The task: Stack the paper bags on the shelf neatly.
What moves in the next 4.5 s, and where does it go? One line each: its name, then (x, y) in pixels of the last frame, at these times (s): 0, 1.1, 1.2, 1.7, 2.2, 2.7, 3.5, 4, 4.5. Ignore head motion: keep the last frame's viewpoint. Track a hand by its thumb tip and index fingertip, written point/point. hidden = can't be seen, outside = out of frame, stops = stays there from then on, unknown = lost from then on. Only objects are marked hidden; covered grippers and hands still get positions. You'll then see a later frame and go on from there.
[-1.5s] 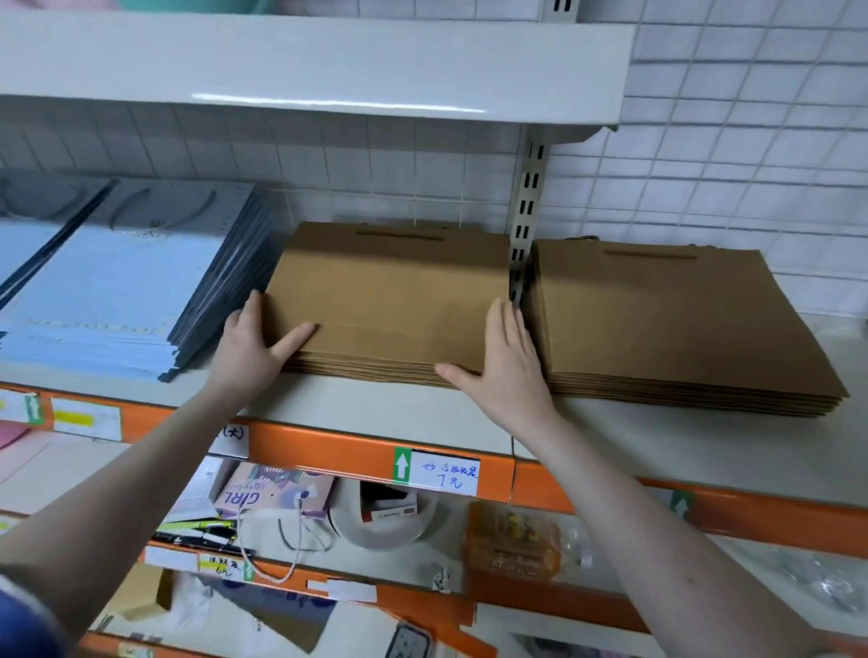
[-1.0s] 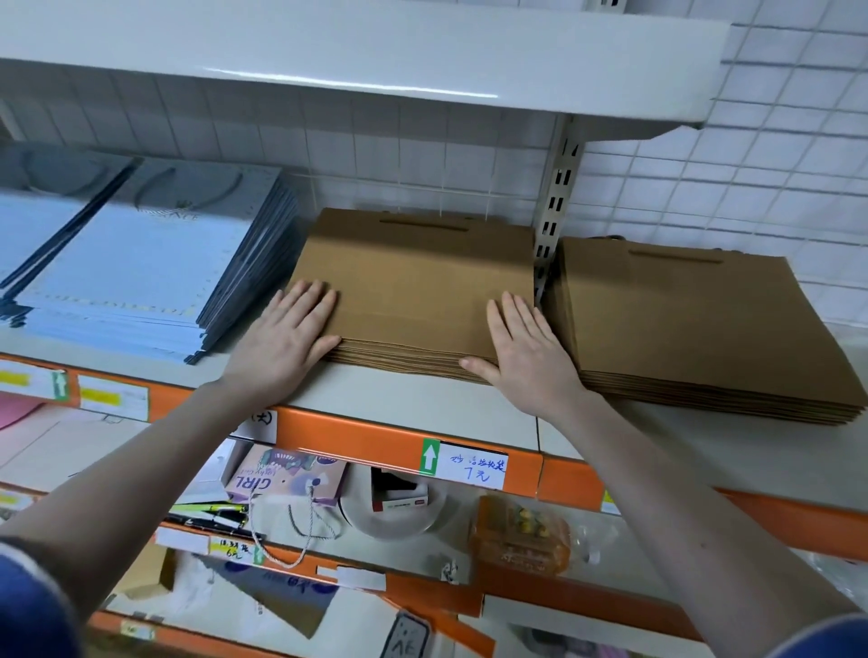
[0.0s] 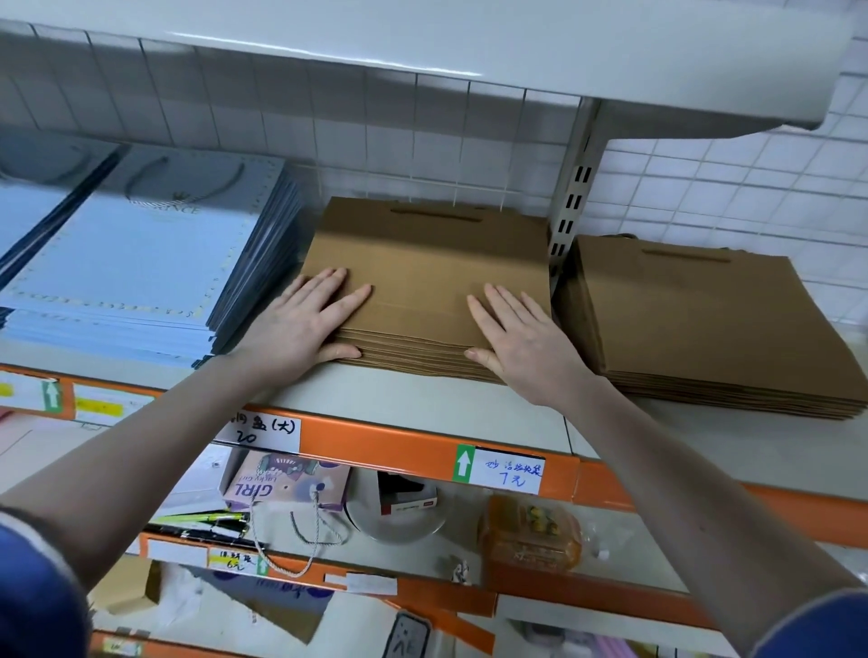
stack of light blue paper gift bags: (152, 248) (152, 248) (152, 248) (152, 248) (152, 248) (162, 245) (183, 243) stops
left hand: (367, 344)/(362, 287) (358, 333)/(347, 270) (348, 332)/(345, 270) (349, 352)/(310, 292) (207, 366)/(138, 315) (91, 338)/(60, 276) (90, 335)/(75, 275) (86, 332)/(81, 259) (90, 325)/(93, 261)
right hand: (468, 349)/(472, 292) (430, 339)/(442, 290) (427, 342)/(442, 297) (422, 327)/(448, 277) (333, 308)/(365, 268) (159, 270)/(225, 238) (200, 256)/(251, 270) (186, 267)/(254, 245) (167, 345)/(229, 251)

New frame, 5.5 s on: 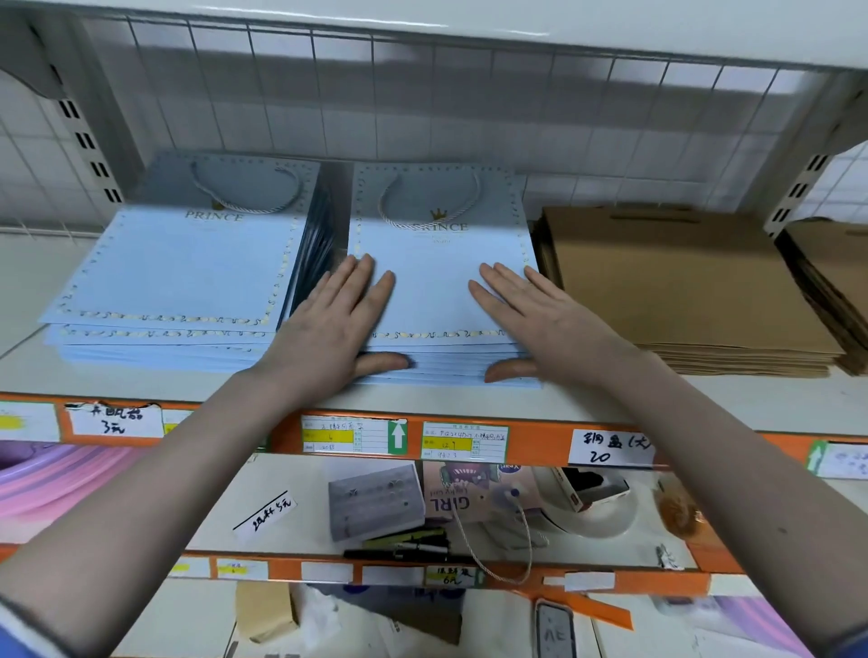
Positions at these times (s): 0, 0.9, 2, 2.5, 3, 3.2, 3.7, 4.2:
left hand: (410, 353)/(380, 281) (401, 348)/(403, 296) (386, 366)/(408, 283) (369, 373)/(386, 293) (376, 379)/(344, 271) (379, 393)/(311, 286) (390, 398)/(358, 332) (389, 401)/(348, 309)
right hand: (477, 369)/(477, 285) (473, 362)/(462, 283) (488, 367)/(462, 290) (481, 365)/(459, 277) (478, 389)/(525, 288) (480, 382)/(537, 302) (488, 415)/(511, 344) (499, 410)/(516, 342)

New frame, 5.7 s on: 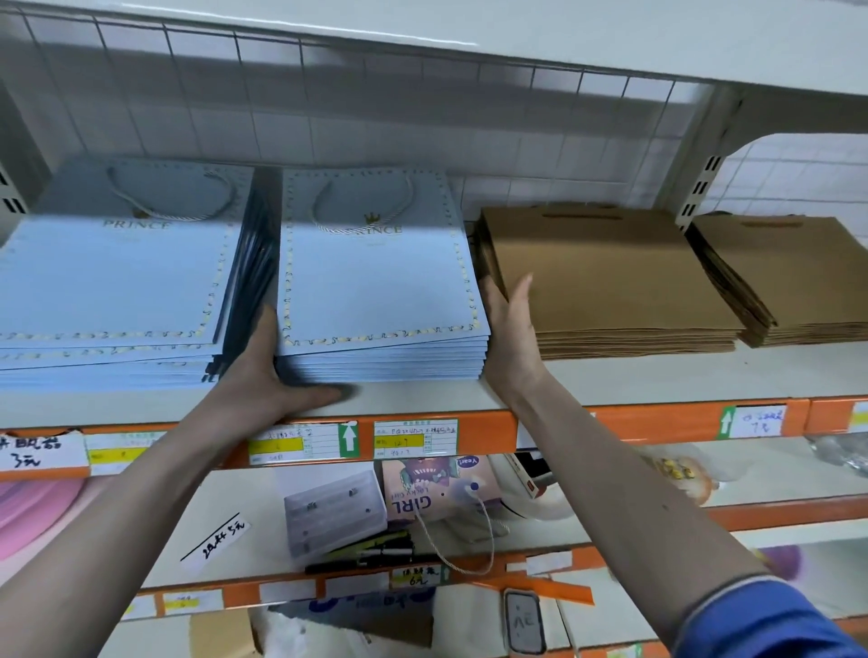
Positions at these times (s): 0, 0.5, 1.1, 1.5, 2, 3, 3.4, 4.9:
left hand: (355, 393)/(317, 303) (350, 394)/(291, 287) (325, 339)/(297, 283) (308, 326)/(301, 282) (302, 311)/(283, 270) (338, 347)/(280, 262) (342, 341)/(294, 267) (350, 375)/(340, 270)
right hand: (515, 273)/(473, 280) (501, 273)/(471, 276) (505, 276)/(466, 277) (501, 268)/(465, 272) (484, 272)/(475, 274) (465, 272)/(478, 249) (434, 283)/(456, 247) (414, 368)/(402, 281)

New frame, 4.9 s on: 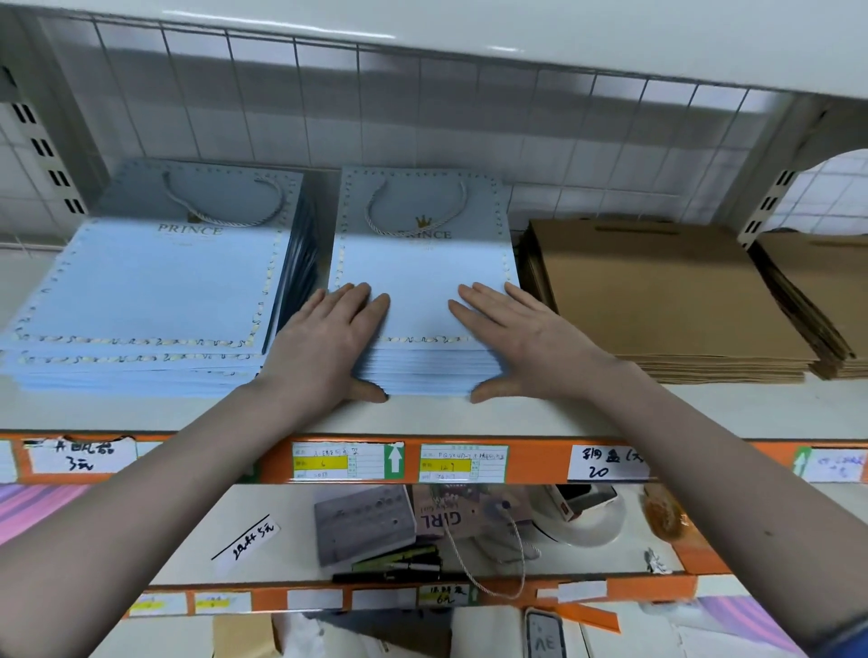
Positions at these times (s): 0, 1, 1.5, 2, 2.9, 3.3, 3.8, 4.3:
stack of light blue paper gift bags: (165, 267) (165, 267) (165, 267) (165, 267) (174, 269) (172, 265) (177, 263) (191, 263)
left hand: (395, 391)/(390, 282) (355, 397)/(320, 336) (240, 385)/(170, 347) (110, 385)/(71, 315) (63, 365)/(49, 271) (79, 376)/(55, 266) (80, 370)/(68, 271) (109, 385)/(67, 265)
right hand: (462, 388)/(451, 296) (460, 364)/(484, 332) (371, 350)/(407, 332) (248, 330)/(295, 273) (224, 301)/(281, 279) (197, 318)/(253, 271) (172, 385)/(264, 265) (220, 387)/(267, 272)

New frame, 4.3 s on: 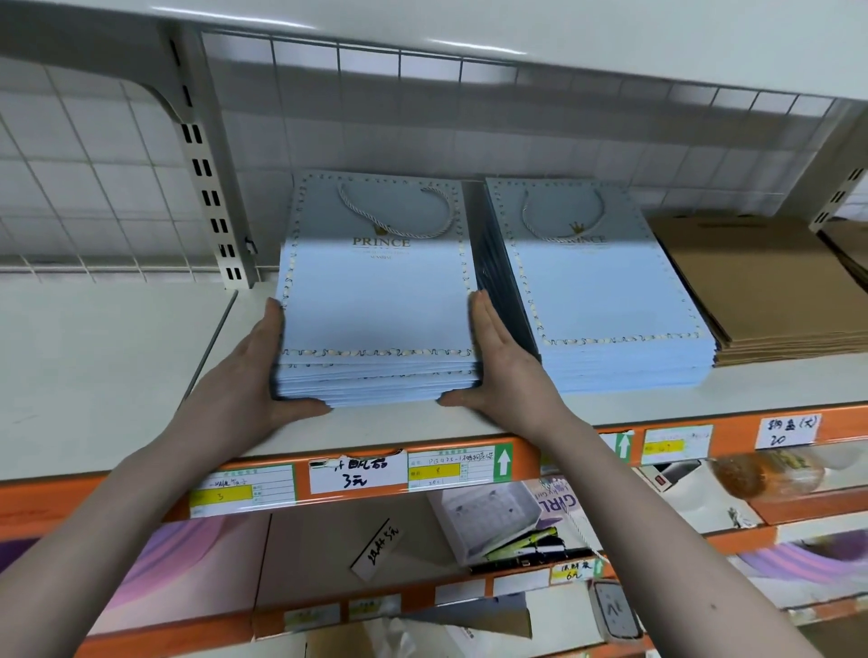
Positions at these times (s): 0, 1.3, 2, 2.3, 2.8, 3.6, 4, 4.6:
stack of light blue paper gift bags: (378, 278) (375, 282) (328, 286) (322, 281) stops
left hand: (327, 404)/(280, 287) (311, 408)/(265, 294) (255, 419)/(201, 307) (265, 407)/(197, 299) (262, 382)/(205, 297) (275, 392)/(209, 303) (288, 385)/(257, 312) (293, 379)/(271, 312)
right hand: (436, 396)/(474, 283) (474, 272)/(439, 300) (433, 288)/(399, 294) (427, 273)/(389, 300) (420, 233)/(411, 248) (415, 215)/(400, 232) (380, 263)/(395, 225) (390, 376)/(368, 294)

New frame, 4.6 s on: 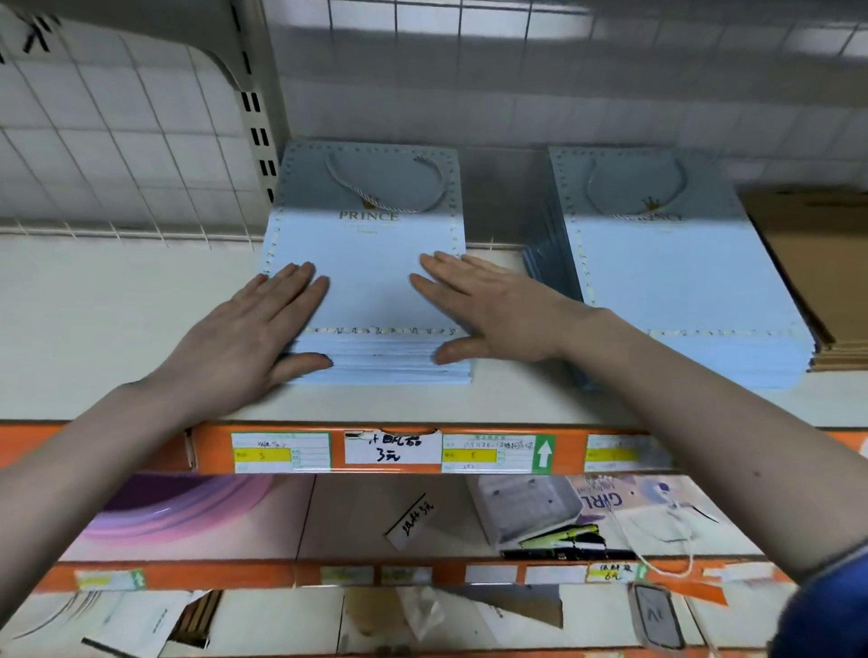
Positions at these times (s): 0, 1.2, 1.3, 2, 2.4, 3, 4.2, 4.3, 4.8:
stack of light blue paper gift bags: (666, 254) (666, 254) (666, 254) (666, 254) (666, 254) (666, 254) (686, 259) stops
stack of light blue paper gift bags: (366, 251) (366, 253) (367, 253) (362, 252) (360, 252) (360, 254) (410, 257) stops
left hand: (333, 349)/(317, 282) (339, 383)/(322, 281) (327, 394)/(321, 280) (314, 373)/(326, 265) (311, 369)/(323, 266) (308, 379)/(318, 278) (654, 378)/(603, 291) (650, 368)/(607, 290) (621, 389)/(588, 297)
right hand: (429, 353)/(412, 267) (455, 381)/(403, 278) (451, 382)/(399, 278) (448, 371)/(395, 276) (436, 372)/(397, 273) (455, 379)/(442, 274) (751, 387)/(741, 309) (746, 379)/(741, 312) (752, 387)/(751, 281)

